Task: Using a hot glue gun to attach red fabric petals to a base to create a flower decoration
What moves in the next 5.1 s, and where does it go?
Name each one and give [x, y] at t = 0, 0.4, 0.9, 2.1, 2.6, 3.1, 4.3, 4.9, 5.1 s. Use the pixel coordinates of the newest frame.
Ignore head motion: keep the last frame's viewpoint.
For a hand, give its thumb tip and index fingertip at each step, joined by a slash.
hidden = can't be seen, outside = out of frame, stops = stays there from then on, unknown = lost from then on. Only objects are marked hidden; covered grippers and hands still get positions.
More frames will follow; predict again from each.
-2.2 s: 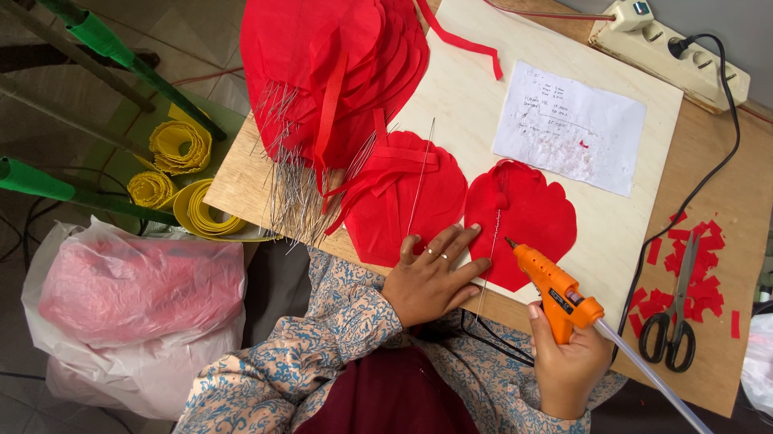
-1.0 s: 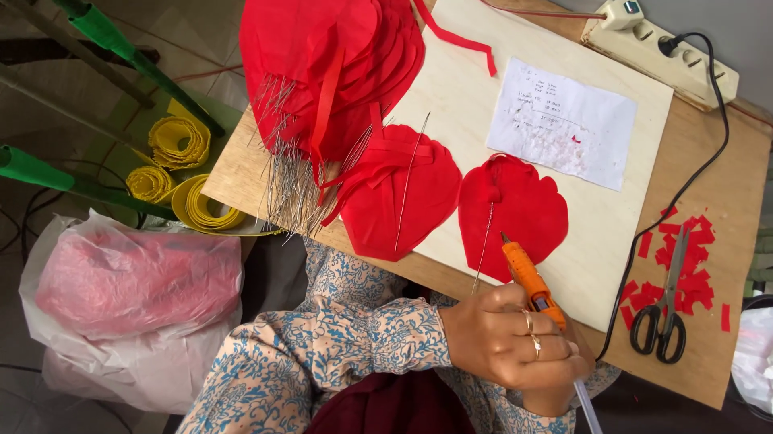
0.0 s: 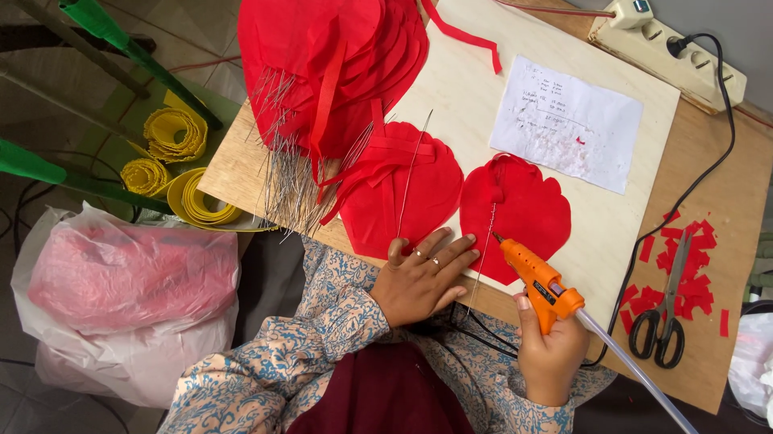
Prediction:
orange hot glue gun: [542, 286] [544, 287] [539, 288] [536, 287] [539, 292] [540, 292] [535, 294] [539, 301] [539, 301]
right hand: [520, 297]/[524, 306] [519, 299]/[525, 309] [517, 301]/[522, 295] [515, 300]/[527, 297] [519, 305]/[528, 312] [519, 306]/[531, 324] [516, 309]/[529, 314] [518, 315]/[532, 327] [518, 315]/[532, 326]

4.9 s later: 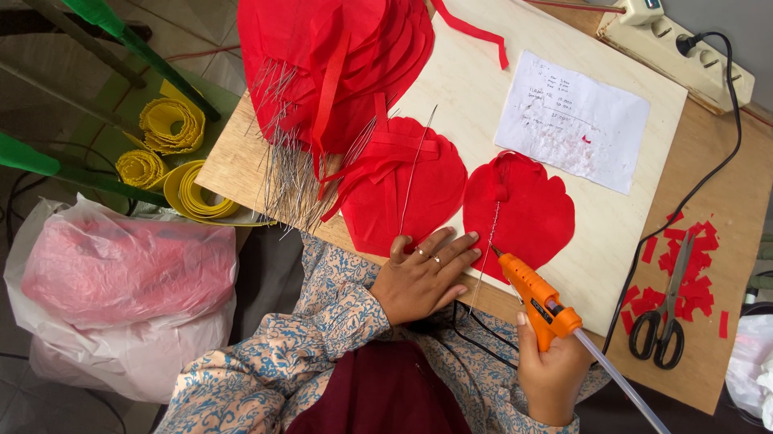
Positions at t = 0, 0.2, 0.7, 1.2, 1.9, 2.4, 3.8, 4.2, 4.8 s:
orange hot glue gun: [541, 301] [541, 302] [540, 303] [539, 302] [538, 301] [539, 304] [544, 308] [537, 313] [645, 189]
right hand: [520, 315]/[533, 327] [520, 315]/[534, 327] [520, 318]/[534, 329] [518, 318]/[533, 335] [517, 317]/[531, 329] [518, 320]/[532, 325] [523, 325]/[537, 330] [519, 327]/[527, 314] [631, 203]/[619, 201]

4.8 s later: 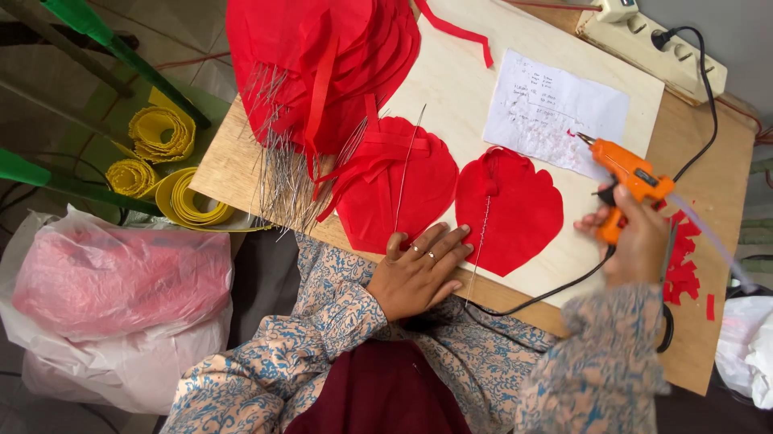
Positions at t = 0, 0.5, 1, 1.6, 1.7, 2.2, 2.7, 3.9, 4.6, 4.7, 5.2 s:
orange hot glue gun: [627, 177] [609, 171] stops
narrow red fabric strip: [492, 176] [492, 176] [497, 199] [488, 219] [488, 220] [485, 223] stops
left hand: [460, 280]/[470, 243] [461, 280]/[465, 249] [461, 282]/[464, 249] [458, 280]/[468, 245] [458, 280]/[468, 244] [459, 257]/[480, 224] [466, 218]/[487, 196] [480, 257]/[488, 191] [484, 258]/[490, 187] stops
right hand: [615, 192]/[603, 192] [519, 162]/[522, 144] [516, 234]/[514, 229] [478, 273]/[483, 273] [476, 274]/[480, 273] [475, 273]/[481, 269] [477, 279]/[479, 280] [505, 256]/[486, 226] [507, 230]/[489, 208] [504, 227]/[488, 206] [496, 218]/[489, 206]

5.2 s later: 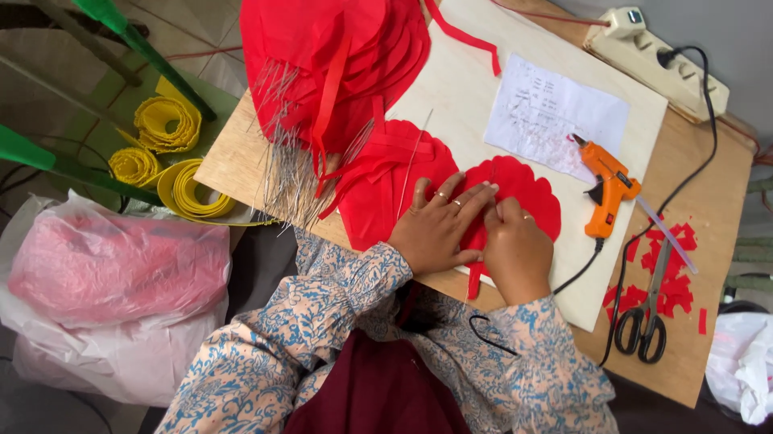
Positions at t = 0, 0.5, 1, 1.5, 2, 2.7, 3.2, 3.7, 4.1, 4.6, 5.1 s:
orange hot glue gun: [609, 182] [609, 182] [609, 182] [609, 182] [609, 182] [609, 182] [609, 182] [609, 180] [639, 175] [571, 304] [536, 311]
left hand: [481, 262]/[488, 189] [483, 267]/[486, 184] [480, 283]/[484, 187] [455, 230]/[477, 206] [451, 227]/[476, 203] [458, 264]/[485, 241] [475, 271]/[482, 253] [482, 241]/[481, 237] [481, 239]/[477, 230] [476, 232]/[470, 228] [476, 229]/[468, 227]
right hand: [495, 224]/[489, 212] [495, 222]/[492, 208] [488, 238]/[483, 213] [497, 262]/[481, 228] [485, 280]/[474, 246] [483, 300]/[481, 285] [494, 276]/[489, 268] [591, 207]/[614, 210] [618, 214]/[620, 211] [545, 339]/[551, 301] [524, 333]/[512, 334]

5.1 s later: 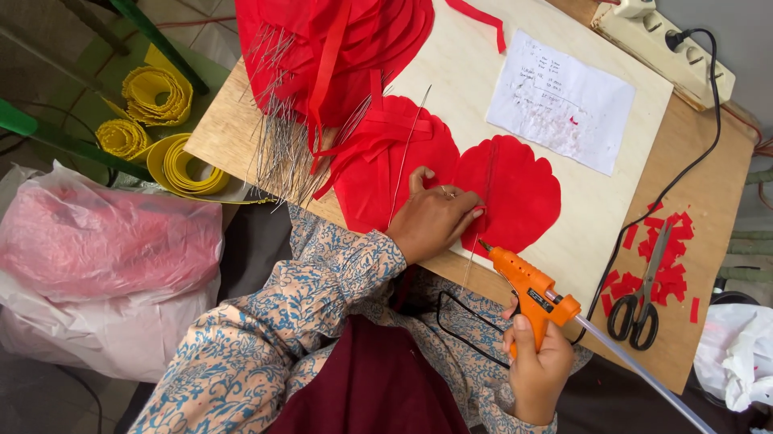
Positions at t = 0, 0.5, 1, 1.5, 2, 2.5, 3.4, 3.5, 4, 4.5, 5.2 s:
narrow red fabric strip: [486, 203] [485, 201] [485, 199] [486, 200] [485, 200] [486, 199] [485, 199] [485, 199] [486, 199] [486, 199] [493, 182]
left hand: [478, 210]/[469, 208] [478, 210]/[472, 208] [478, 210]/[471, 208] [477, 211]/[472, 208] [477, 210]/[473, 207] [477, 211]/[473, 208] [478, 211]/[473, 207] [477, 210]/[473, 207] [477, 210]/[474, 207] [480, 209]/[479, 207] [486, 194]/[480, 203]

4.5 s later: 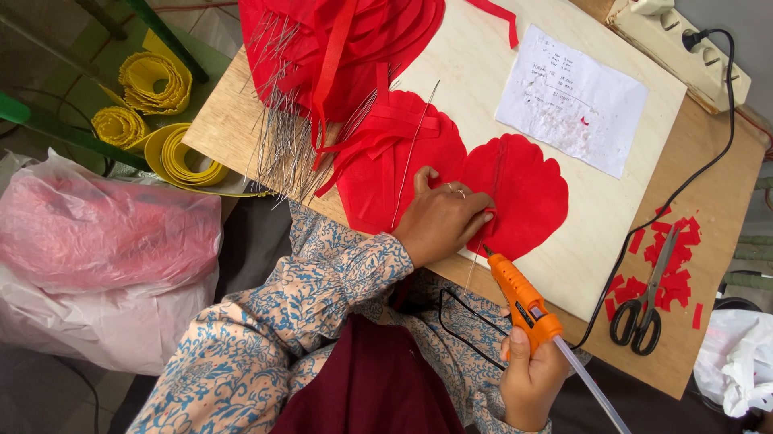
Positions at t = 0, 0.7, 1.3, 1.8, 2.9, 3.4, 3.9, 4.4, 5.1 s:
orange hot glue gun: [527, 305] [526, 302] [527, 299] [529, 301] [531, 300] [536, 313] [527, 290] [521, 275] [532, 312]
narrow red fabric strip: [494, 203] [502, 185] [496, 187] [496, 186] [493, 187] [496, 194] [496, 194] [496, 194] [501, 221]
left hand: [487, 212]/[485, 210] [493, 196]/[487, 205] [478, 263]/[491, 208] [480, 265]/[492, 207] [479, 265]/[492, 206] [524, 278]/[550, 257] [585, 393]/[596, 407] [580, 356]/[581, 378] [503, 240]/[495, 225]
right hand: [518, 326]/[513, 312] [519, 325]/[512, 309] [518, 320]/[506, 321] [519, 321]/[508, 318] [523, 323]/[508, 337] [524, 327]/[510, 331] unknown

